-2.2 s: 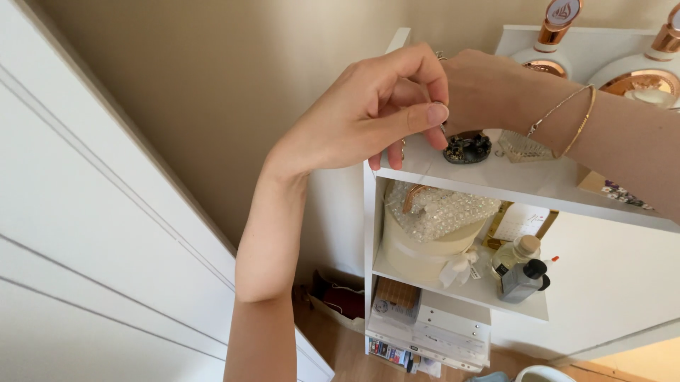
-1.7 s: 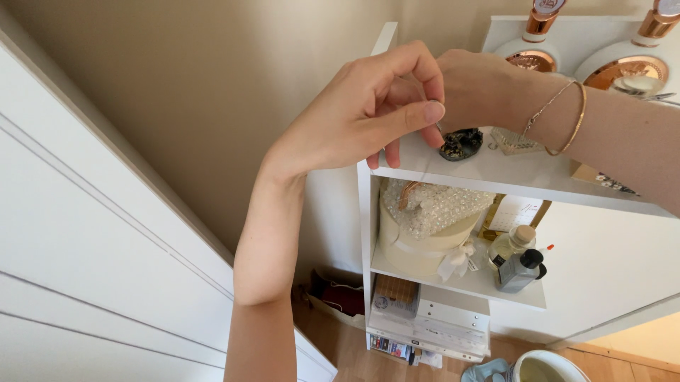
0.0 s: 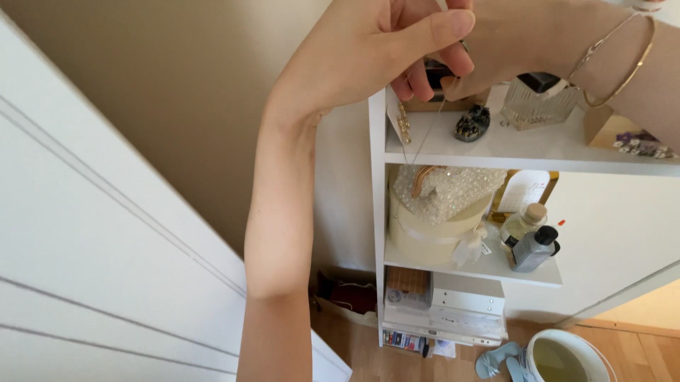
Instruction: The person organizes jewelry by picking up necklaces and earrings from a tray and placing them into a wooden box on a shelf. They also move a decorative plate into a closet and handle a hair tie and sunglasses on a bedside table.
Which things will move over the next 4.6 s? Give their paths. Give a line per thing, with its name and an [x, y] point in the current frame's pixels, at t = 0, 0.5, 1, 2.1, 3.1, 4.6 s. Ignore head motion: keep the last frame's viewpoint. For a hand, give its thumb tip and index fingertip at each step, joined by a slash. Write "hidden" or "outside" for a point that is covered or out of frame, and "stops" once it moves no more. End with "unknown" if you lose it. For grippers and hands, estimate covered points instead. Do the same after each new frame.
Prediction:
plain wooden jewelry box with black latch: [436, 93] [446, 61] [448, 42] [462, 40] [463, 31] [454, 45]
right hand: [442, 73]/[438, 61] outside outside outside outside [441, 2]/outside

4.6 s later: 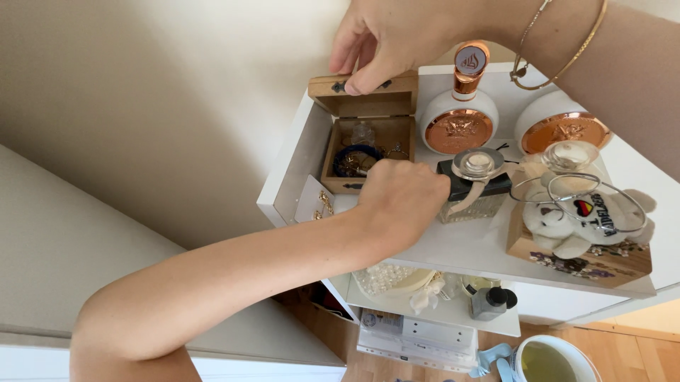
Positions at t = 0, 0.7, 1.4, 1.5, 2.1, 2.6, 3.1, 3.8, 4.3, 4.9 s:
plain wooden jewelry box with black latch: [368, 140] [366, 125] [330, 195] [331, 195] [335, 179] [342, 183] [310, 210] stops
left hand: [414, 204]/[419, 206] [387, 172]/[391, 175] [337, 112]/[335, 97] [327, 126]/[327, 107] [357, 241]/[340, 239] [355, 236]/[350, 240] [343, 313]/[340, 306] [341, 293]/[333, 277] [331, 273]/[334, 268] [301, 303]/[296, 298]
right hand: [357, 89]/[343, 63] [356, 92]/[341, 67] [370, 196]/[355, 157] [364, 199]/[343, 149] [370, 191]/[368, 136] [373, 187]/[381, 140] [351, 207]/[351, 196] [347, 210]/[354, 203] [319, 278]/[331, 268] [397, 229]/[380, 199]

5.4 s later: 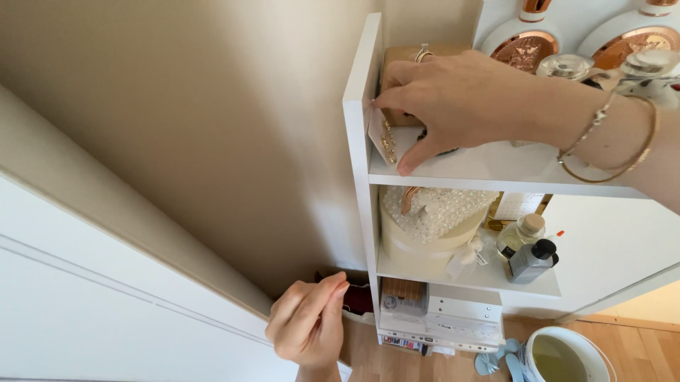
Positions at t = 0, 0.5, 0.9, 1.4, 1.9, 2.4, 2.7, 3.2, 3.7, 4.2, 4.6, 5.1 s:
plain wooden jewelry box with black latch: [416, 76] [416, 76] [419, 95] [407, 89] [411, 86] [405, 88] [417, 86] [416, 86] [415, 79] [417, 75] [409, 77] [405, 76]
white card with gold earrings: [382, 136] [397, 141] [397, 140] [396, 139] [396, 138] [396, 140] [398, 138] [399, 137] [401, 137] [403, 131] [400, 133] [398, 135]
left hand: [344, 277]/[331, 275] [375, 236]/[370, 229] [380, 189]/[387, 173] [378, 183]/[383, 166] [382, 180]/[385, 162] [382, 179]/[386, 159] [381, 179]/[385, 162] [370, 177]/[374, 161] [368, 172]/[375, 159] [368, 166]/[376, 151] stops
right hand: [404, 175]/[379, 105] [412, 100]/[413, 87] [454, 109]/[412, 97] [432, 108]/[408, 115] [428, 100]/[413, 97] [436, 101]/[407, 113] [443, 123]/[404, 68] [442, 89]/[394, 65] [437, 88]/[386, 91] [431, 99]/[388, 88] [426, 97]/[407, 87] [433, 95]/[407, 81]

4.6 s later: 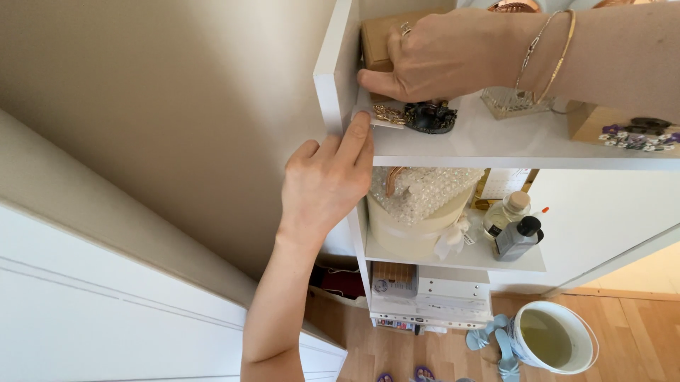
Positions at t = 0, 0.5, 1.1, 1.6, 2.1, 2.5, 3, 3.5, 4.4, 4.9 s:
plain wooden jewelry box with black latch: [389, 53] [385, 52] [409, 54] [399, 58] [397, 49] [394, 49] [421, 45] [434, 52] [398, 59] [411, 52]
white card with gold earrings: [381, 114] [378, 116] [373, 121] [365, 126] [364, 125] [363, 124] [423, 51] [434, 52] hidden hidden
black jeweled hair clip: [430, 117] [430, 117] [424, 117] [389, 125] stops
left hand: [348, 149]/[356, 133] [347, 149]/[354, 135] [337, 150]/[345, 140] [326, 144]/[327, 144] [324, 146]/[328, 142] [323, 142]/[325, 141] [387, 85]/[392, 90] [401, 63]/[403, 71] [363, 129]/[360, 126] [370, 168]/[365, 163]
right hand: [407, 74]/[387, 64] [414, 72]/[387, 58] [428, 116]/[454, 99] [422, 90]/[413, 49] [431, 67]/[367, 49] [430, 97]/[379, 41] [426, 2]/outside [422, 12]/outside [417, 97]/[414, 57] [419, 90]/[397, 37]

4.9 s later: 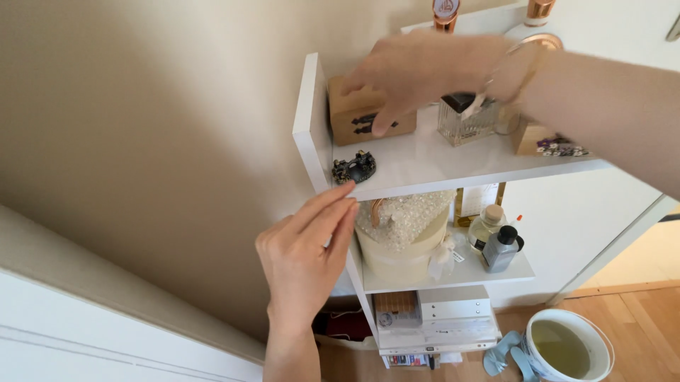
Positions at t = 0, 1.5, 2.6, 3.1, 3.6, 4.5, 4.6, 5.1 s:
wooden box with painted flowers: [555, 143] [555, 143] [550, 130] [540, 135] [544, 75] [368, 83] stops
small white teddy bear: [556, 92] [556, 92] [559, 87] [540, 100] [550, 16] [354, 46] [355, 46] [348, 47]
thin silver hoops: [556, 81] [556, 81] [563, 74] [546, 89] [478, 68] [356, 32] stops
left hand: [350, 205]/[345, 202] [415, 221]/[411, 216] [480, 214]/[474, 204] [470, 211]/[466, 203] [443, 222]/[439, 213] [398, 239]/[395, 232] stops
right hand: [382, 133]/[356, 94] [512, 183]/[502, 146] [566, 141]/[533, 71] [555, 158]/[526, 84] [555, 87]/[532, 10] [383, 101]/[347, 35] [386, 100]/[346, 28] [384, 108]/[342, 29]

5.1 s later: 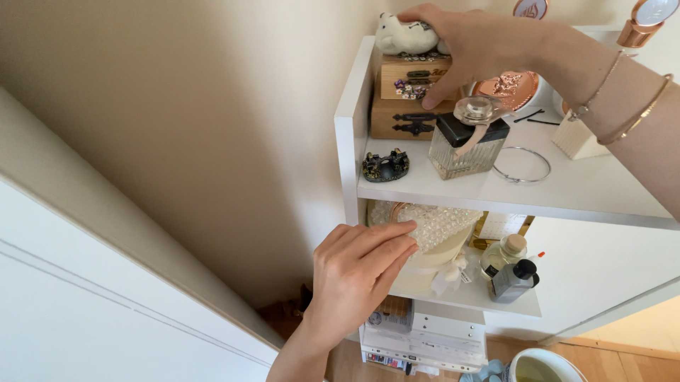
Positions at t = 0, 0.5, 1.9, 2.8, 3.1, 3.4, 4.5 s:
thin silver hoops: [416, 23] [422, 22] [521, 167] stops
ribbed glass perfume bottle with ribbon: [467, 141] [467, 141] [467, 141] [467, 141] [467, 141] [506, 131] [526, 113]
cream perfume bottle with clear cap: [580, 138] [580, 138] [580, 138] [582, 128] [614, 137] [611, 134] [587, 127]
left hand: [410, 249]/[407, 240] [408, 245]/[404, 238] [441, 253]/[437, 246] [472, 194]/[467, 183] [476, 160]/[470, 156] [503, 145]/[498, 139] [524, 118]/[525, 111]
right hand: [430, 109]/[407, 15] [425, 85]/[422, 29] [598, 144]/[611, 106] [577, 137]/[575, 94] [613, 145]/[609, 98] [611, 141]/[611, 96] [583, 130]/[579, 90]

